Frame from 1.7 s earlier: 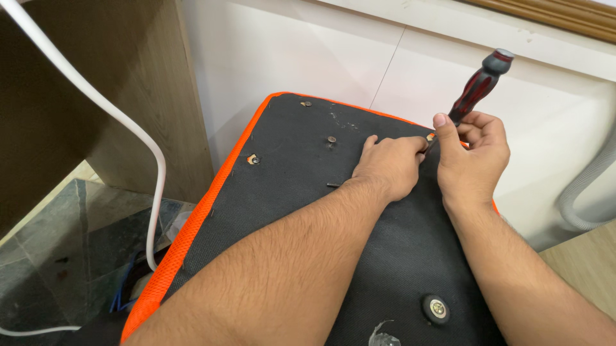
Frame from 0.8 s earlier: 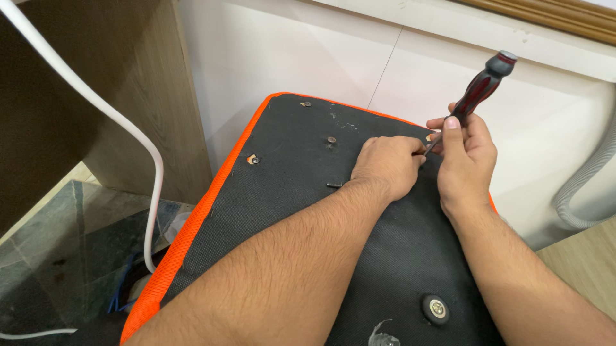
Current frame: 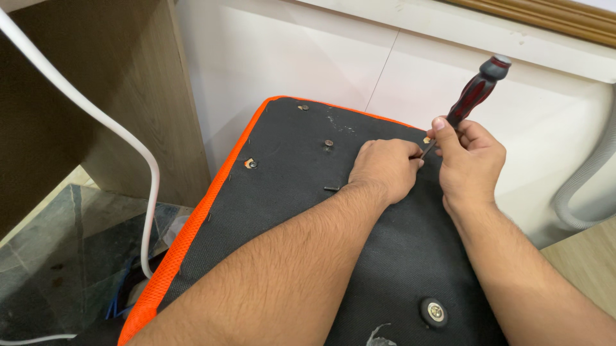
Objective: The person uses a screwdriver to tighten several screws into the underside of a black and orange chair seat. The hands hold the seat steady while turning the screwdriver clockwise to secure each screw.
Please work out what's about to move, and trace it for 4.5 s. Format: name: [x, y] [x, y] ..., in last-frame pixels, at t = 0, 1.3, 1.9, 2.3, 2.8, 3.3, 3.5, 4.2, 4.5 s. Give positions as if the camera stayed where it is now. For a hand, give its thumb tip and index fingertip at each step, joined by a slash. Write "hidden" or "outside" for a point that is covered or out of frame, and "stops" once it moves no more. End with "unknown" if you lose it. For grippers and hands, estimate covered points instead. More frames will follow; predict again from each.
red and black screwdriver: [467, 103] [475, 101] [477, 101] [477, 102] [472, 102] [475, 103] [470, 101] [455, 106] [451, 112]
left hand: [423, 160]/[420, 159] [424, 159]/[422, 159] [426, 159]/[422, 160] [425, 159]/[421, 161] [425, 163]/[421, 164] [429, 164]/[423, 165] [430, 164]/[428, 164] [432, 168]/[418, 172] [431, 169]/[424, 166]
right hand: [437, 121]/[436, 126] [460, 120]/[443, 116] [458, 121]/[451, 116] [462, 124]/[454, 117] [452, 126]/[459, 121] [447, 129]/[461, 121] [452, 129]/[454, 123] [443, 132]/[450, 130] [461, 131]/[450, 129]

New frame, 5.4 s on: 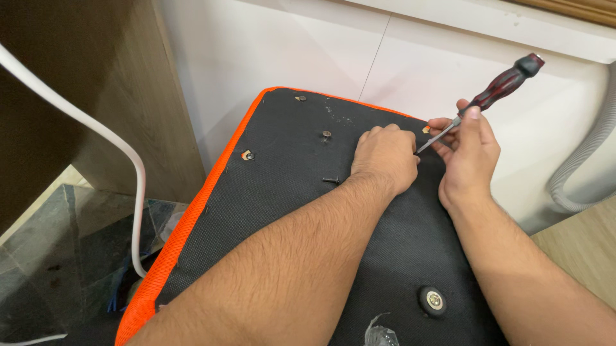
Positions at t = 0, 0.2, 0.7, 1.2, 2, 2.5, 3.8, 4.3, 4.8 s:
red and black screwdriver: [486, 100] [502, 105] [502, 113] [486, 106] [478, 97] [450, 91] [478, 94] [468, 90] [468, 87]
left hand: [418, 160]/[409, 153] [423, 167]/[411, 150] [426, 169]/[418, 155] [431, 162]/[416, 158] [425, 143]/[424, 147] [423, 141]/[427, 138] [419, 166]/[425, 150] stops
right hand: [477, 110]/[456, 105] [464, 112]/[458, 103] [462, 119]/[470, 103] [444, 126]/[437, 126] [434, 127]/[422, 123] [425, 130]/[416, 127] [433, 129]/[440, 127] [430, 130]/[442, 120] [439, 127]/[438, 122]

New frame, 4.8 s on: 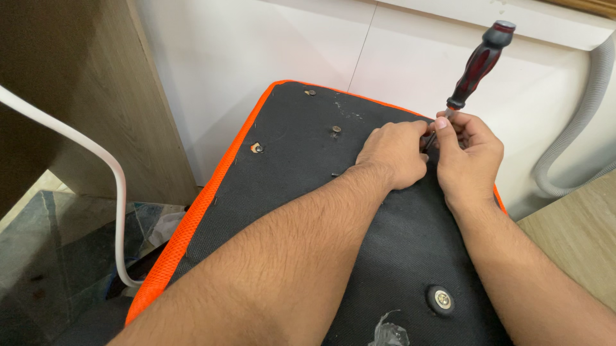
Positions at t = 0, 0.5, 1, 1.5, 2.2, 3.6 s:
red and black screwdriver: [469, 82] [475, 85] [482, 85] [496, 96] [472, 82] [454, 78]
left hand: [424, 161]/[423, 142] [422, 158]/[427, 137] [425, 160]/[421, 143] [425, 154]/[422, 142] [427, 153]/[424, 148] [425, 138]/[430, 116]
right hand: [441, 122]/[439, 117] [438, 121]/[447, 122] [447, 119]/[438, 123] [439, 118]/[436, 133] [434, 125]/[435, 120] [431, 129]/[437, 121]

